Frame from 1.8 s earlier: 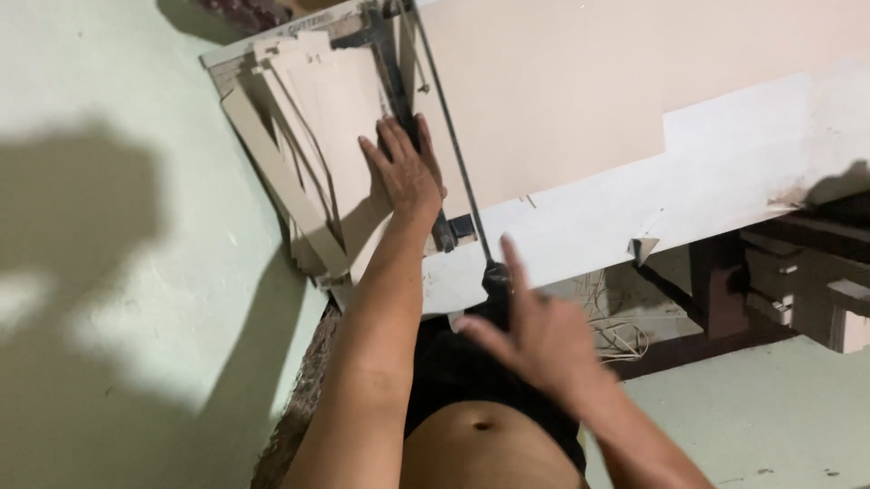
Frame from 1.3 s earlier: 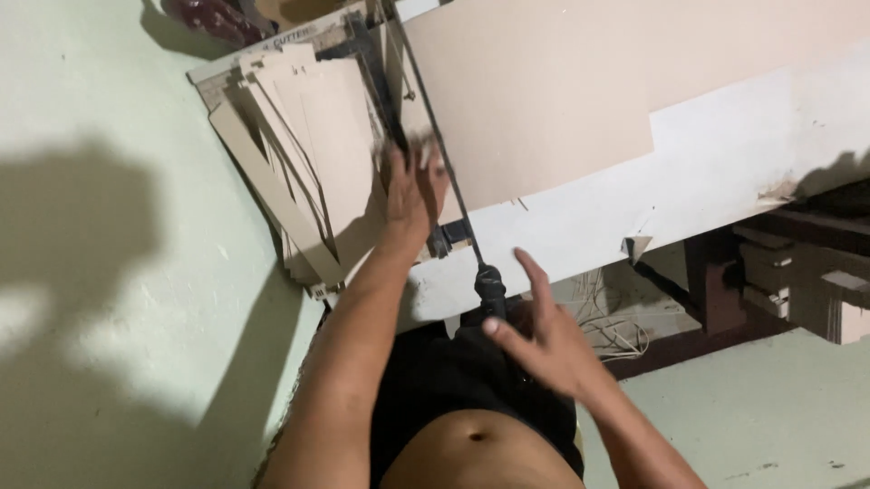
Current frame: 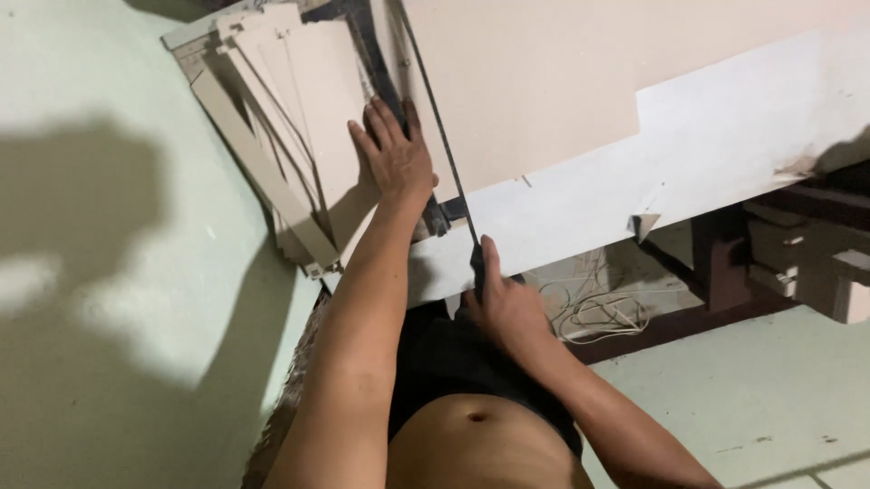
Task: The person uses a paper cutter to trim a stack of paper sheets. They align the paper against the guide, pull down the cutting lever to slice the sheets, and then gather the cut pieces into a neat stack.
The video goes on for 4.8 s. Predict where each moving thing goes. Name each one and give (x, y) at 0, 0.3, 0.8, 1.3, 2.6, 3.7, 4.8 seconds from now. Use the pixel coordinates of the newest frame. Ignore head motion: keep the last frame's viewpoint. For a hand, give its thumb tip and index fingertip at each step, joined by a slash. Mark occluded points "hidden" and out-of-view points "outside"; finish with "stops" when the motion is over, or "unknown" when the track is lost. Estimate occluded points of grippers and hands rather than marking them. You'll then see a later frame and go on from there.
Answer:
paper cutter lever with black handle: (464, 201) (465, 200) (465, 196) (465, 196) (465, 196) (465, 196) (446, 171)
beige cardboard sheet: (519, 75) (527, 74) (528, 71) (513, 70) (513, 69) (494, 75) (499, 74)
single cardboard strip: hidden (411, 100) (342, 127) (329, 133) hidden hidden hidden
left hand: (431, 184)/(405, 106) (439, 178)/(424, 112) (399, 238)/(404, 240) (441, 179)/(408, 112) (447, 196)/(438, 209) (430, 173)/(401, 99) (426, 184)/(399, 100)
right hand: (468, 297)/(487, 237) (475, 297)/(503, 237) (562, 152)/(563, 171) (522, 164)/(519, 182) (539, 179)/(544, 184) (483, 184)/(476, 204) (465, 273)/(479, 232)

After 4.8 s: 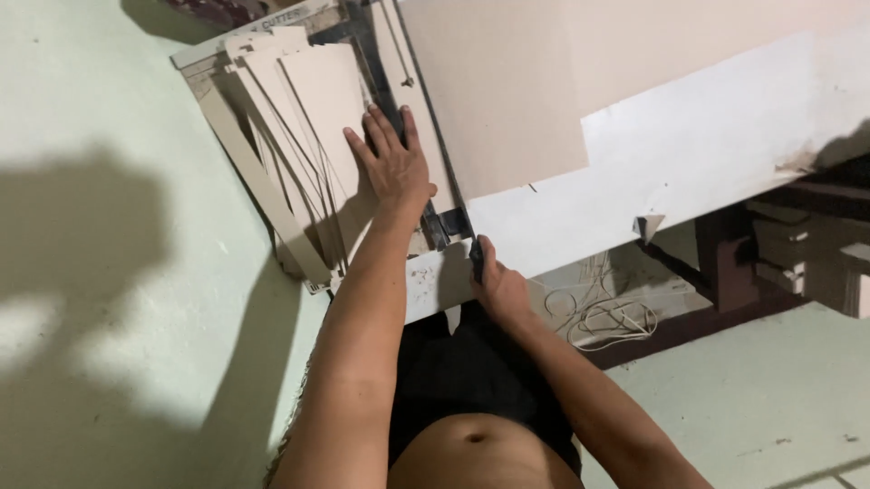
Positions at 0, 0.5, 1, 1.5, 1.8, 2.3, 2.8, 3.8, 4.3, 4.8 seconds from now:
paper cutter lever with black handle: (454, 183) (471, 211) (471, 211) (471, 211) (471, 211) (456, 175) (471, 210) (471, 210) (458, 180) (473, 213)
beige cardboard sheet: (500, 84) (500, 84) (507, 130) (481, 104) (477, 107) (492, 99) (498, 108) (468, 114) (477, 112) (477, 112)
single cardboard strip: (415, 109) (429, 116) (399, 148) hidden hidden hidden hidden hidden hidden hidden
single cardboard strip: hidden hidden hidden hidden hidden (424, 126) (387, 140) hidden hidden hidden
left hand: (435, 196)/(407, 116) (437, 181)/(446, 179) (461, 249)/(444, 252) (446, 196)/(418, 134) (436, 195)/(407, 120) (437, 195)/(413, 114) (434, 228)/(428, 237) (438, 202)/(413, 126) (442, 203)/(417, 129) (449, 177)/(454, 182)
right hand: (476, 282)/(488, 242) (542, 178)/(548, 189) (550, 200)/(551, 218) (513, 188)/(509, 205) (499, 214)/(503, 230) (478, 286)/(490, 243) (538, 168)/(567, 134) (509, 242)/(532, 192) (486, 294)/(493, 246) (502, 274)/(520, 225)

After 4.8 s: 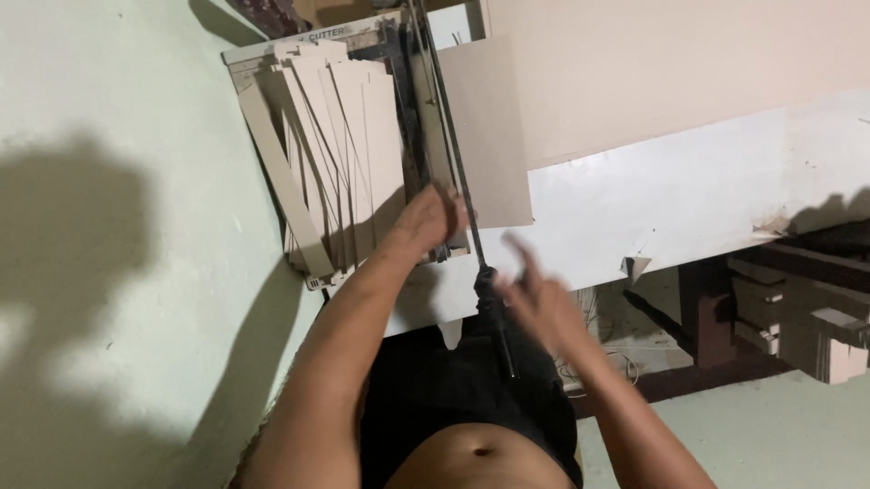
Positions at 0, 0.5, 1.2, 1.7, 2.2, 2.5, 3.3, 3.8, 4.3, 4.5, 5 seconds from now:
beige cardboard sheet: (485, 133) (499, 166) (468, 136) (482, 136) (477, 144) (476, 131) (450, 131) (457, 128) (472, 126) stops
single cardboard strip: (439, 149) (389, 160) hidden hidden hidden hidden hidden hidden hidden hidden hidden
single cardboard strip: hidden hidden hidden (446, 140) (401, 155) (387, 155) hidden hidden hidden hidden hidden
single cardboard strip: hidden hidden hidden hidden hidden hidden hidden hidden (443, 137) (429, 145) (389, 150)
left hand: (456, 188)/(460, 193) (412, 224)/(419, 208) (441, 209)/(429, 139) (446, 209)/(441, 145) (444, 247)/(429, 249) (405, 238)/(408, 233) (448, 201)/(436, 133) (445, 202)/(430, 135) (450, 187)/(453, 174) (432, 218)/(431, 221) (417, 222)/(427, 209)
right hand: (498, 277)/(518, 237) (541, 229)/(540, 201) (506, 230)/(524, 202) (475, 317)/(498, 265) (490, 208)/(525, 207) (490, 201)/(509, 197) (485, 196)/(484, 198) (469, 311)/(495, 260) (503, 287)/(510, 256) (498, 205)/(506, 204) (499, 186)/(503, 184)

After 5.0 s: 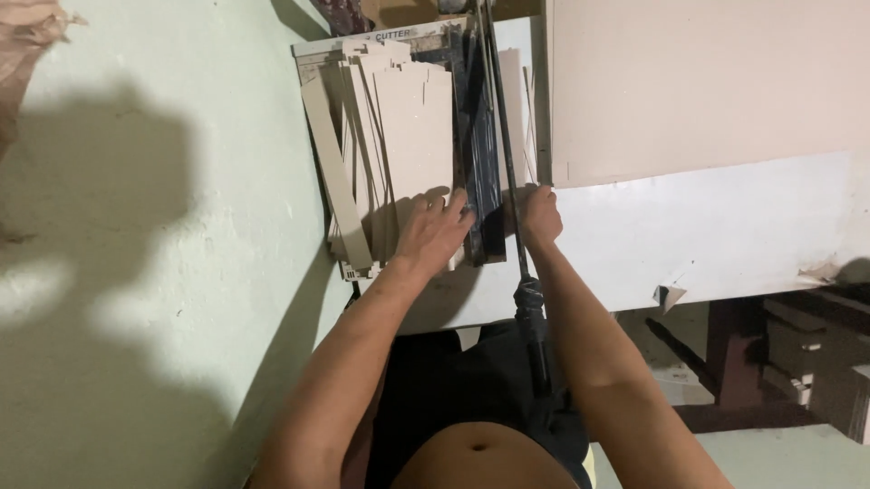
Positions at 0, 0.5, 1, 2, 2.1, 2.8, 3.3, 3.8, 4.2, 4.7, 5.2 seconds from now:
paper cutter lever with black handle: (518, 228) (518, 228) (518, 228) (501, 200) (501, 204) (519, 220) stops
beige cardboard sheet: (514, 139) (496, 169) (490, 141) (486, 138) (485, 140) (438, 166) hidden hidden hidden hidden hidden
stack of cardboard strips: (381, 156) (381, 156) (381, 156) (381, 156) (381, 156) (381, 156) (385, 166) (388, 157) (398, 160) (392, 178) (392, 233)
left hand: (454, 229)/(464, 217) (475, 216)/(481, 180) (488, 211)/(485, 143) (478, 211)/(475, 141) (478, 211)/(476, 141) (490, 253)/(473, 263) (362, 179)/(318, 160) (339, 174)/(318, 150) (364, 147)/(334, 143) (364, 186)/(347, 184) (371, 274)/(371, 270)
right hand: (534, 201)/(537, 199) (513, 230)/(518, 224) (505, 203)/(505, 201) (498, 298)/(516, 267) (499, 300)/(516, 265) (547, 333)/(569, 283) (441, 241)/(453, 199) (411, 195)/(433, 164) (427, 166)/(446, 160) (378, 205)/(418, 182) (399, 251)/(433, 232)

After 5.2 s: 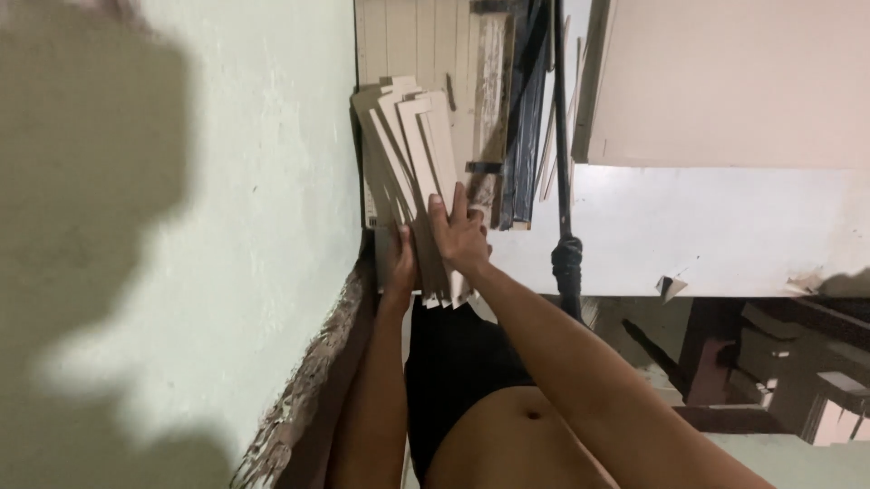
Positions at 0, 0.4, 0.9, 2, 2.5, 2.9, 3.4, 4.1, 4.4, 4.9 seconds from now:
stack of cardboard strips: (417, 187) (417, 197) (423, 143) (421, 137) (418, 134) (414, 137) (420, 138) (418, 141) (419, 138) (424, 136)
left hand: (402, 218)/(394, 220) (412, 210)/(400, 214) (440, 181)/(393, 172) (423, 173)/(390, 141) (425, 177)/(413, 174) (418, 172)/(402, 149) (413, 176)/(401, 166) (415, 167)/(407, 168) (417, 169)/(408, 170) (434, 171)/(400, 139)
right hand: (435, 198)/(463, 189) (451, 201)/(464, 196) (463, 150)/(458, 168) (414, 141)/(457, 132) (409, 135)/(459, 128) (420, 132)/(459, 123) (425, 144)/(476, 108) (425, 136)/(475, 112) (423, 130)/(475, 111) (425, 122)/(474, 109)

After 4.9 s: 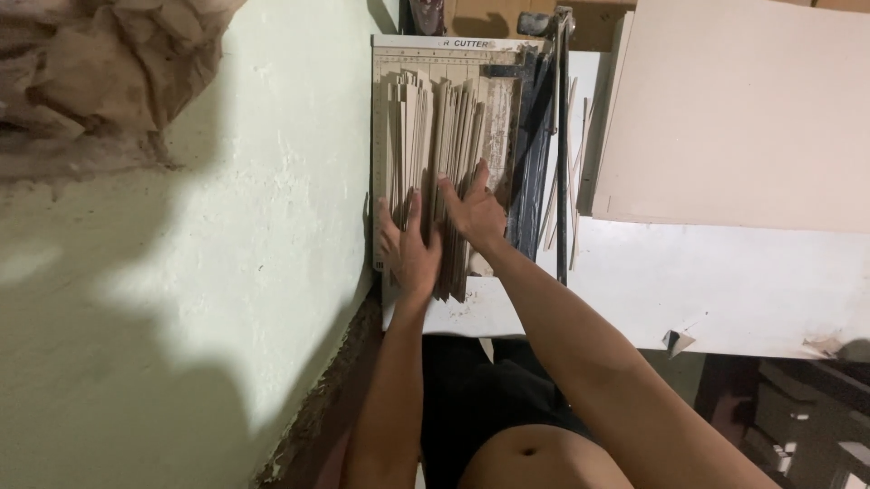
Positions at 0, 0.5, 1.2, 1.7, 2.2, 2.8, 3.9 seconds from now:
stack of cardboard strips: (435, 181) (425, 171) (424, 177) (455, 173) (424, 233) (421, 214) (428, 177)
left hand: (440, 221)/(409, 189) (450, 228)/(399, 193) (457, 217)/(399, 181) (470, 272)/(379, 187) (466, 281)/(370, 188) (455, 233)/(424, 181) (459, 218)/(411, 176)
right hand: (431, 179)/(481, 164) (415, 175)/(438, 150) (455, 134)/(479, 125) (419, 271)/(420, 191) (438, 355)/(447, 179) (353, 348)/(380, 176) (480, 191)/(489, 119)

